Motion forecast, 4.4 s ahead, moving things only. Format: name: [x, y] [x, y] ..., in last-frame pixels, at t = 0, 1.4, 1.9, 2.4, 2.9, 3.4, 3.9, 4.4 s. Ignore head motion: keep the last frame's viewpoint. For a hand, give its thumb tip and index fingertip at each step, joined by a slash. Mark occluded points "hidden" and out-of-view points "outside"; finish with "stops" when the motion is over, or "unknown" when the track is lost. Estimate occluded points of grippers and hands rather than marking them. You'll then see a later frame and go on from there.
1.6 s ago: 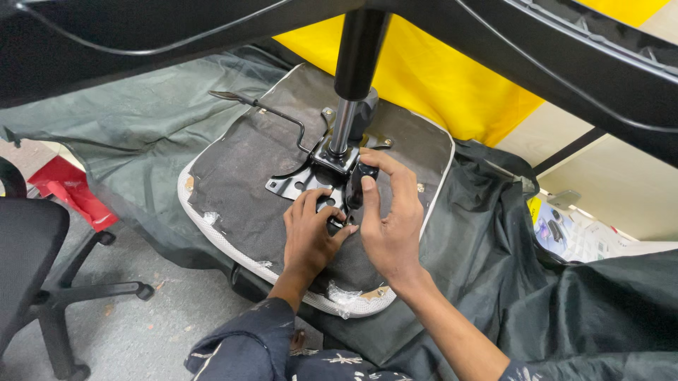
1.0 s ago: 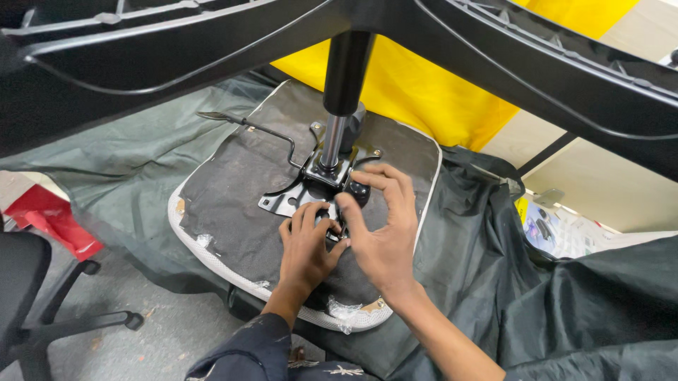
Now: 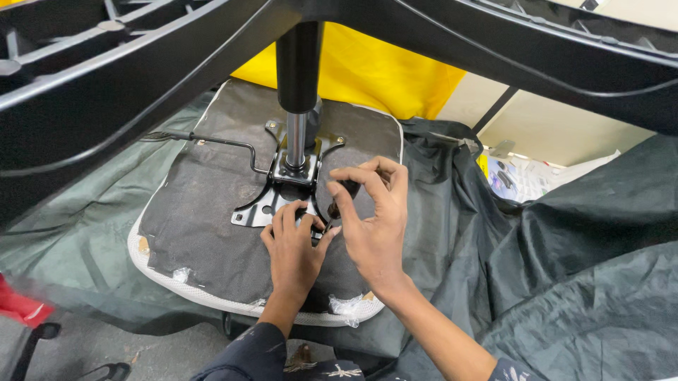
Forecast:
black-handled screwdriver: [336, 205] [336, 195] [337, 200] [336, 186] [337, 192] [328, 193] [334, 190] [332, 195]
right hand: [337, 186]/[342, 167] [330, 186]/[336, 171] [336, 183]/[341, 164] [328, 180]/[340, 163] [322, 189]/[335, 166] [312, 190]/[322, 169] [346, 178]/[345, 157] [325, 186]/[344, 168]

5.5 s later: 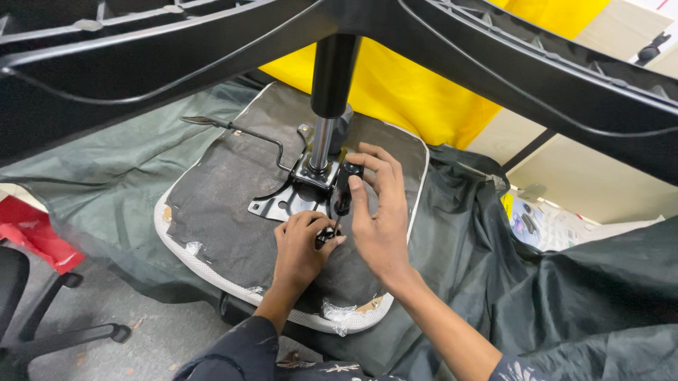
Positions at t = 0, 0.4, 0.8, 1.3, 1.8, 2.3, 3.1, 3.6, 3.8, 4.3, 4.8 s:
right hand: [353, 180]/[353, 160] [347, 186]/[358, 168] [353, 186]/[366, 172] [348, 194]/[359, 175] [347, 187]/[353, 171] [326, 186]/[341, 172] [342, 181]/[357, 168] [345, 177]/[364, 166] [347, 180]/[352, 167] [346, 188]/[360, 172] [363, 188]/[364, 171]

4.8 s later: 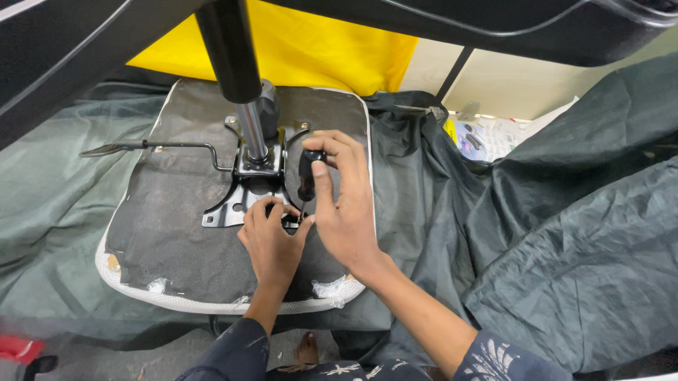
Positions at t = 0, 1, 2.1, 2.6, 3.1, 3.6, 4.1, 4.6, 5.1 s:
black-handled screwdriver: [307, 183] [301, 175] [301, 177] [308, 175] [303, 176] [291, 174] [300, 176] [299, 180] [293, 184]
right hand: [318, 163]/[313, 145] [304, 155]/[305, 132] [305, 159]/[304, 135] [314, 163]/[319, 134] [308, 157]/[304, 135] [291, 168]/[292, 143] [283, 170]/[305, 141] [308, 158]/[297, 144] [289, 169]/[290, 145]

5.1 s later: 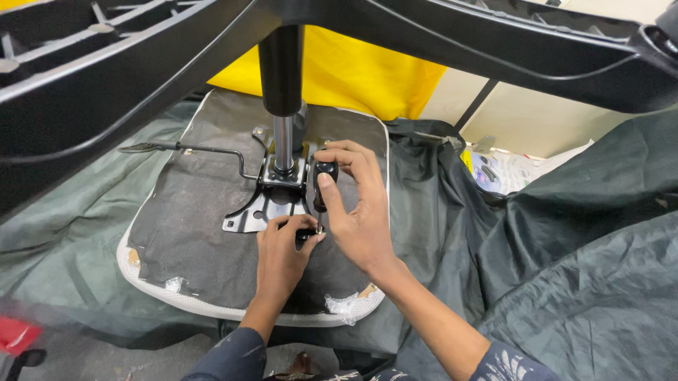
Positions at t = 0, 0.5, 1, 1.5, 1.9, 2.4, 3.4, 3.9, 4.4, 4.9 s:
black-handled screwdriver: [321, 194] [323, 193] [331, 186] [335, 185] [340, 188] [332, 187] [324, 192] [322, 193] [314, 191] [331, 189]
silver screw: [320, 230] [319, 229] [325, 228] [337, 225] [348, 227] [343, 222] [327, 230] stops
left hand: [321, 238]/[313, 224] [323, 238]/[314, 224] [325, 237]/[315, 224] [332, 229]/[317, 220] [330, 233]/[321, 220] [329, 230]/[316, 217] [325, 237]/[315, 219] [322, 238]/[318, 218] [320, 237]/[314, 224] [326, 238]/[320, 221]
right hand: [319, 179]/[322, 157] [328, 176]/[331, 158] [321, 172]/[334, 155] [344, 162]/[336, 149] [332, 171]/[338, 152] [328, 174]/[329, 154] [325, 185]/[326, 166] [327, 185]/[326, 167] [308, 187]/[310, 172] [318, 181]/[330, 160]

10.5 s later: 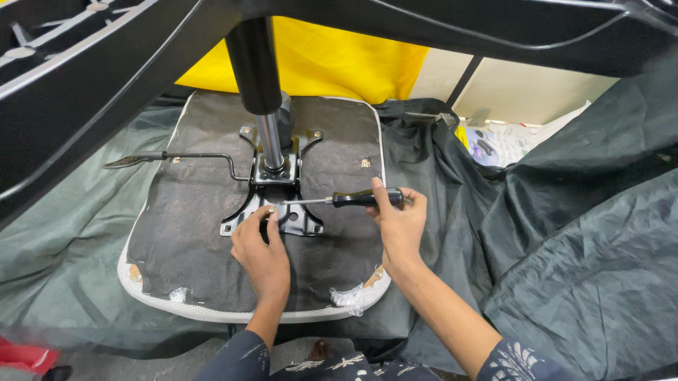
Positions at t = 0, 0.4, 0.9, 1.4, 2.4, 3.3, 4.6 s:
black-handled screwdriver: [344, 199] [330, 218] [335, 232] [332, 251] [227, 236] [77, 188] [55, 178]
silver screw: [272, 210] [260, 219] [266, 265] [224, 314] outside outside outside
left hand: [275, 218]/[269, 211] [265, 225]/[259, 219] [269, 262]/[261, 259] [232, 307]/[227, 301] [13, 274]/[10, 261] [4, 185]/outside [6, 188]/outside
right hand: [378, 183]/[396, 189] [344, 233]/[364, 217] [348, 254]/[365, 235] [343, 279]/[351, 252] [232, 264]/[254, 247] [69, 208]/[91, 207] [48, 195]/[66, 199]

